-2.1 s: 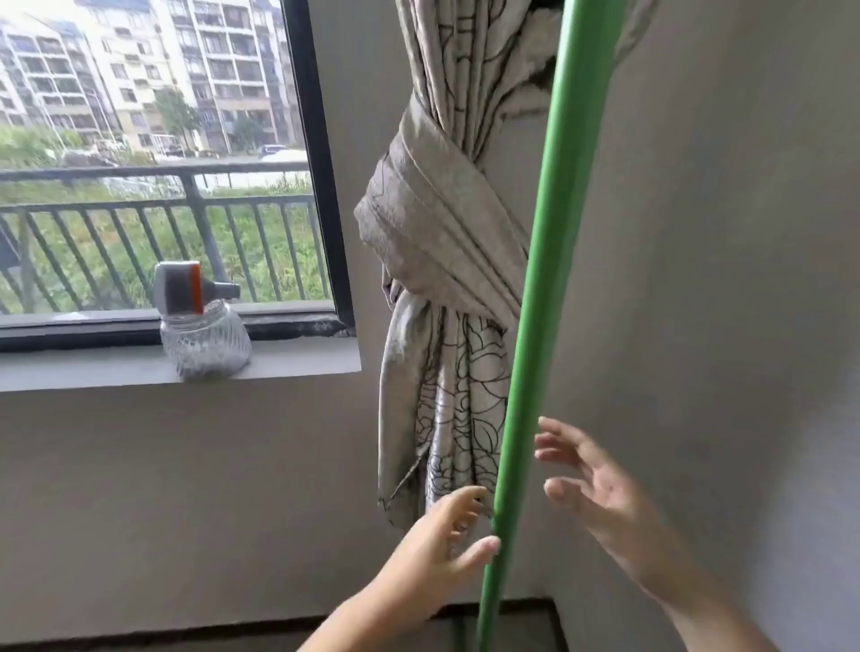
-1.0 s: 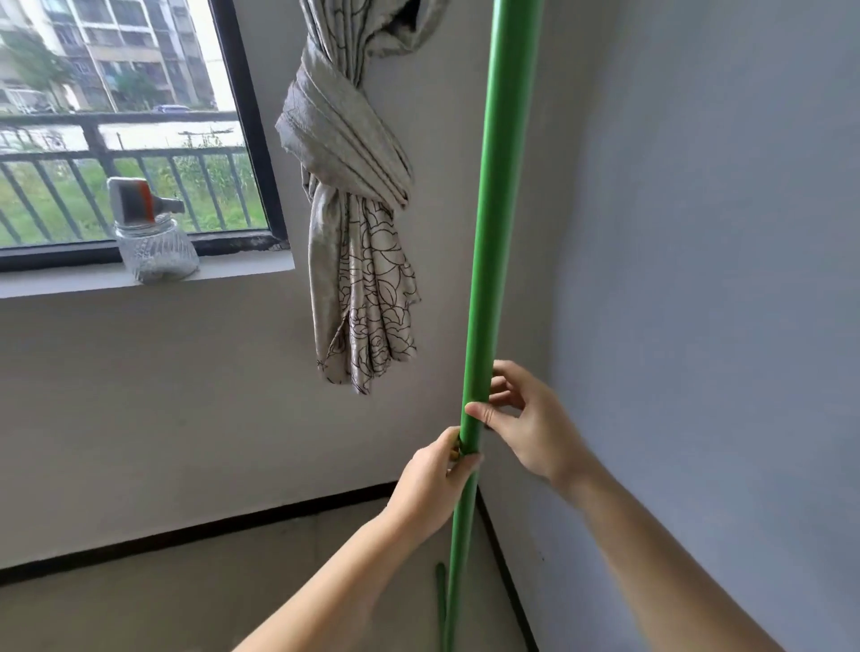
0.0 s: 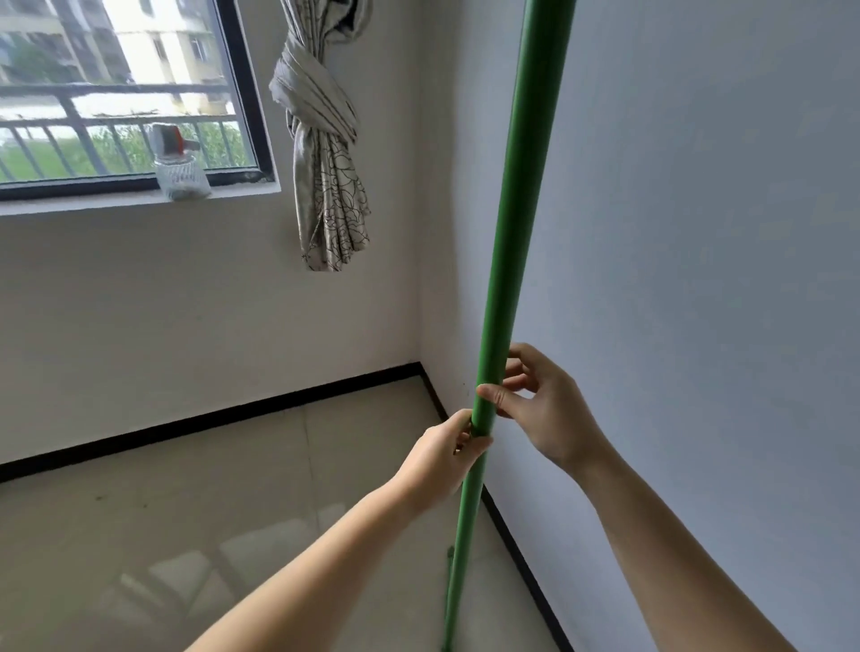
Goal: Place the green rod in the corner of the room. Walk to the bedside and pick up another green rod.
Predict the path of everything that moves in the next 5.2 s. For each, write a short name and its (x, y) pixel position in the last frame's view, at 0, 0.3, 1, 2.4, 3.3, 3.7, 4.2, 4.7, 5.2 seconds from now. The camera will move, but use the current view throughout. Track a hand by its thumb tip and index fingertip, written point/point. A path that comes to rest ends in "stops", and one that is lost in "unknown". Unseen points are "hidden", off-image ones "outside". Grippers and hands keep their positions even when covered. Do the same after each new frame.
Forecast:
green rod with T-shaped base: (497, 329) (529, 492) hidden hidden hidden hidden hidden hidden hidden
left hand: (487, 439)/(488, 427) outside/(536, 649) unknown
right hand: (478, 390)/(483, 364) outside/(535, 614) unknown

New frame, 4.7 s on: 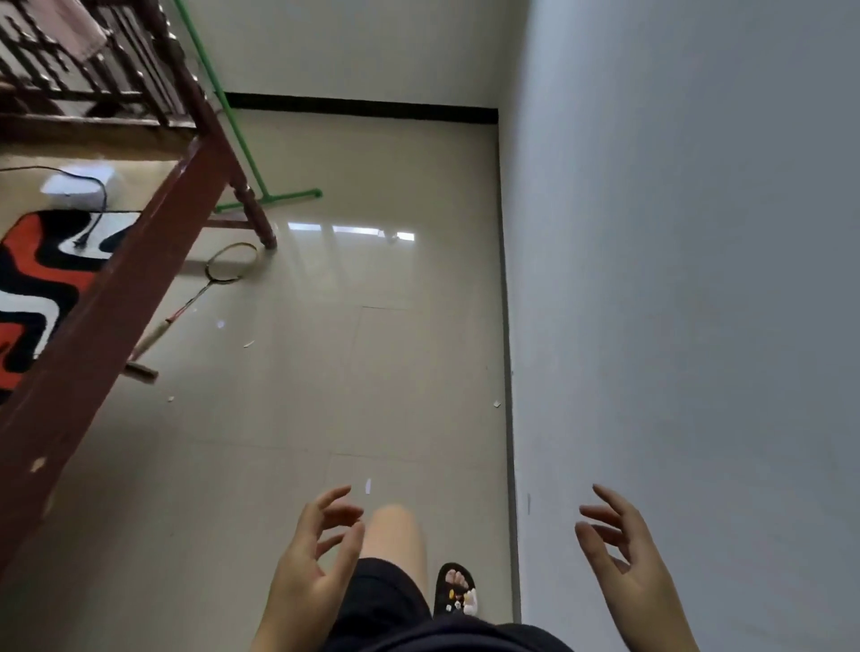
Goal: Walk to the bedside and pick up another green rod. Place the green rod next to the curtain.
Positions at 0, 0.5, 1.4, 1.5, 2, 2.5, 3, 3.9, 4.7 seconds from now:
green rod with T-shaped base: (222, 97) (222, 97) (222, 97) (222, 97) (222, 97) (222, 97) (222, 97) (195, 17) outside
left hand: (362, 528)/(367, 500) (300, 190)/(307, 175) (356, 8)/outside (346, 4)/outside outside outside outside outside outside
right hand: (576, 526)/(584, 489) (456, 180)/(468, 188) outside outside outside outside outside outside outside

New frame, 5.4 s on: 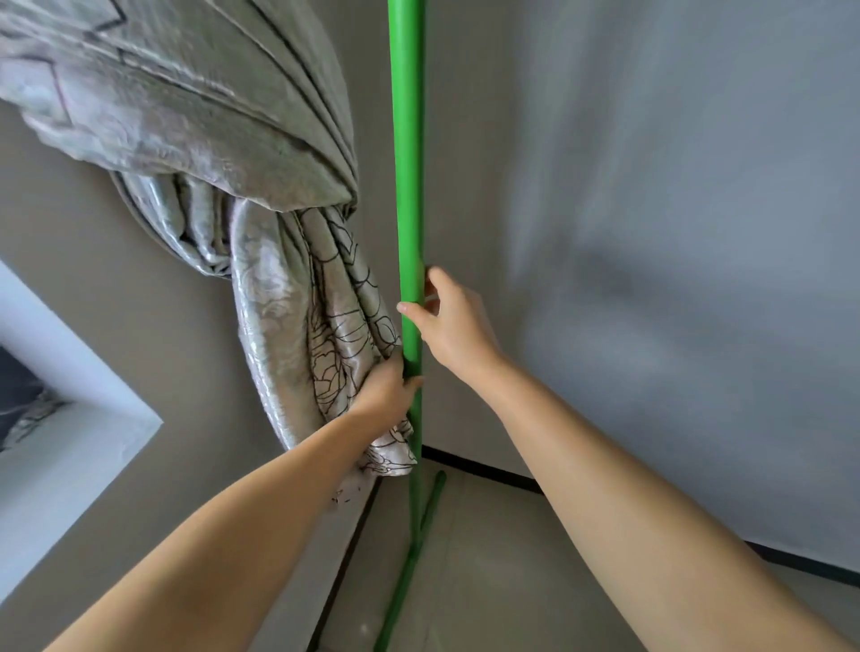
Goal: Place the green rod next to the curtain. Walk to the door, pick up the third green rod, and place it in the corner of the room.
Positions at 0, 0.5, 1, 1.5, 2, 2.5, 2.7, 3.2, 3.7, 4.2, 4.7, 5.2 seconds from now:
green rod with T-shaped base: (411, 289) (391, 267) (372, 259) (479, 524) stops
left hand: (422, 377)/(414, 363) (373, 348)/(362, 326) (396, 372)/(363, 335) outside outside outside outside unknown
right hand: (398, 302)/(419, 299) (338, 273)/(349, 254) (483, 424)/(507, 373) outside unknown

